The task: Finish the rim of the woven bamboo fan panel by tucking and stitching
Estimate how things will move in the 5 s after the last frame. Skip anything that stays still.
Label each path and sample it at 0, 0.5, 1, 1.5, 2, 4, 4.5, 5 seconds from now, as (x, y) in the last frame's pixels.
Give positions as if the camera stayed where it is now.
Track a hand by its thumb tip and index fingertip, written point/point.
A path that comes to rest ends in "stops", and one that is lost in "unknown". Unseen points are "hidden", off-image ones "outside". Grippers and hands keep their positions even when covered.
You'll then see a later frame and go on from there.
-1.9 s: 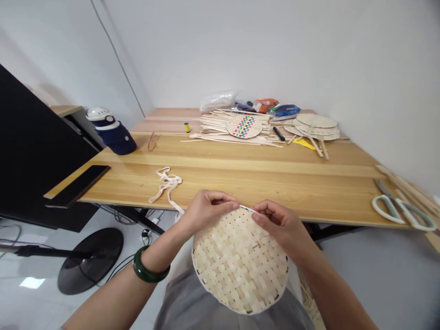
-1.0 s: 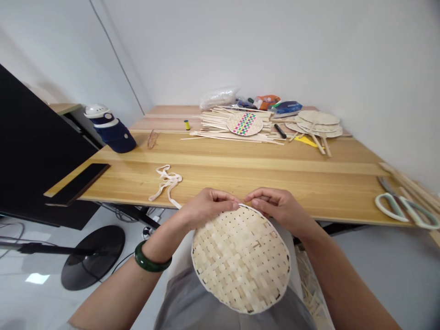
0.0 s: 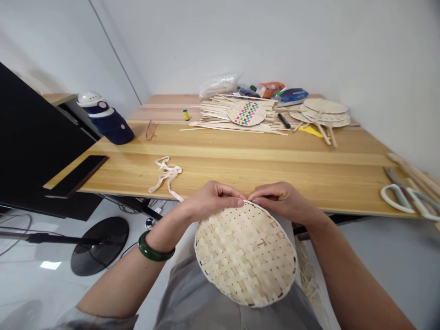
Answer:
round woven bamboo fan panel: (245, 253) (244, 253) (245, 252) (245, 252) (247, 252) (226, 250) (231, 256) (234, 257)
needle with yellow thread: hidden hidden hidden hidden (250, 198) hidden hidden (274, 195)
left hand: (246, 204)/(248, 204) (246, 204)/(247, 205) (246, 204)/(248, 205) (247, 203)/(248, 205) (248, 203)/(249, 205) (230, 198)/(223, 208) (228, 201)/(222, 209) (237, 203)/(234, 211)

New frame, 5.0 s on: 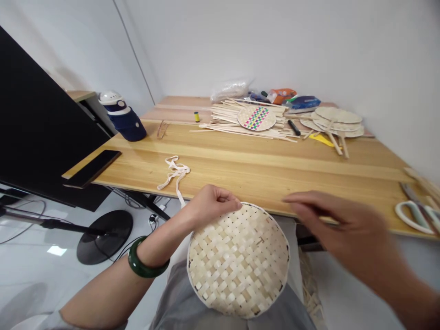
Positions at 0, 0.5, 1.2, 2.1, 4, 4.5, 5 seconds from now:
round woven bamboo fan panel: (238, 259) (236, 258) (237, 258) (235, 265) (245, 261) (229, 257) (240, 265)
needle with yellow thread: (283, 201) (250, 204) (251, 205) (250, 209) hidden hidden hidden
left hand: (244, 206)/(239, 213) (244, 205)/(238, 216) (244, 205)/(240, 215) (245, 207)/(246, 218) (243, 207)/(239, 212) (219, 202)/(216, 206) (241, 208)/(242, 205)
right hand: (295, 204)/(288, 202) (263, 207)/(255, 214) (262, 209)/(258, 217) (259, 210)/(257, 225) unknown

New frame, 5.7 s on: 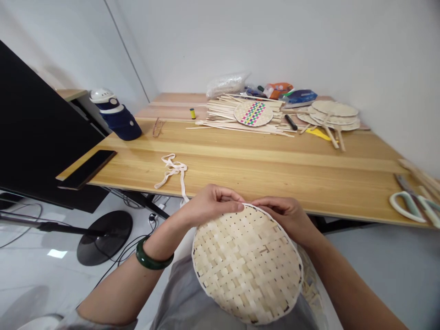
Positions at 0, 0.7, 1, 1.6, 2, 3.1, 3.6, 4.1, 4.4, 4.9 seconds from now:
round woven bamboo fan panel: (247, 263) (251, 268) (251, 267) (253, 265) (250, 262) (224, 229) (190, 201) (231, 243) (230, 254) (233, 253)
needle with yellow thread: hidden (252, 206) (254, 206) (254, 206) (250, 204) hidden hidden hidden (237, 193) (238, 195)
left hand: (247, 208)/(247, 210) (252, 212)/(253, 214) (254, 213)/(255, 215) (254, 211)/(253, 214) (252, 209)/(248, 214) (217, 179)/(214, 188) (170, 162)/(171, 173) (217, 187)/(215, 196) (227, 196)/(225, 204) (228, 198)/(229, 208)
right hand: (255, 208)/(247, 209) (257, 206)/(254, 213) (260, 204)/(256, 209) (258, 207)/(253, 213) (256, 202)/(253, 205) unknown

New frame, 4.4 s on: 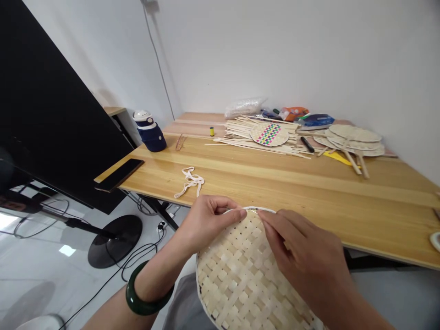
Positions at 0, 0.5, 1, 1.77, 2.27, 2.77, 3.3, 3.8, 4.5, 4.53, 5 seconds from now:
round woven bamboo fan panel: (249, 273) (251, 272) (245, 265) (243, 254) (221, 228) (230, 243) (244, 267) (260, 277) (259, 265) (260, 264) (238, 250)
needle with yellow thread: (256, 212) (258, 214) (254, 219) (254, 216) (256, 236) (260, 277) (273, 200) (261, 233) hidden hidden hidden
left hand: (247, 213)/(244, 221) (247, 215)/(247, 225) (250, 219)/(254, 229) (250, 219)/(253, 229) (214, 192)/(212, 198) (230, 207)/(228, 212) (244, 218)/(241, 225) (257, 232)/(255, 236) (242, 206)/(238, 210) (242, 205)/(238, 209) (214, 193)/(213, 199)
right hand: (266, 224)/(258, 217) (267, 224)/(261, 221) (261, 223)/(256, 235) (266, 229)/(260, 218) unknown

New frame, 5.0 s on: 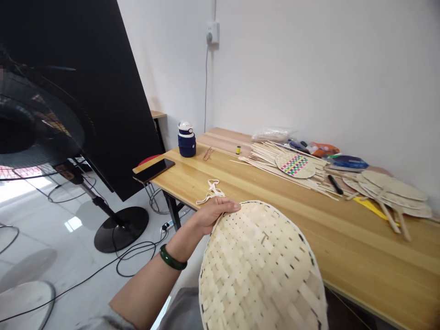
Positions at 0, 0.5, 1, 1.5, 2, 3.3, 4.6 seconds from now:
round woven bamboo fan panel: (261, 273) (289, 316) outside (303, 324) (304, 327) (295, 326) outside
needle with yellow thread: hidden hidden (313, 260) (317, 258) (318, 262) (309, 257) (303, 262)
left hand: (245, 209)/(240, 214) (289, 253)/(282, 259) (300, 258)/(301, 257) (273, 244)/(279, 244) (263, 250)/(274, 249) (248, 243)/(268, 248) (298, 263)/(293, 267)

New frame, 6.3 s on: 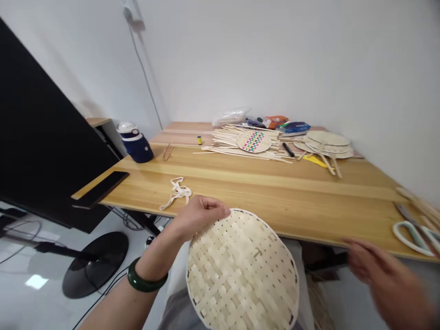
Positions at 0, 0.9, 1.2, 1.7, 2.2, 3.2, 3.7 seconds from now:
round woven bamboo fan panel: (242, 273) (267, 299) (271, 302) (272, 302) (267, 299) (241, 270) (202, 237)
left hand: (232, 212)/(227, 219) (261, 232)/(260, 238) (265, 235)/(264, 237) (266, 234)/(266, 237) (261, 233)/(259, 238) (237, 212)/(232, 223) (191, 198)/(189, 206)

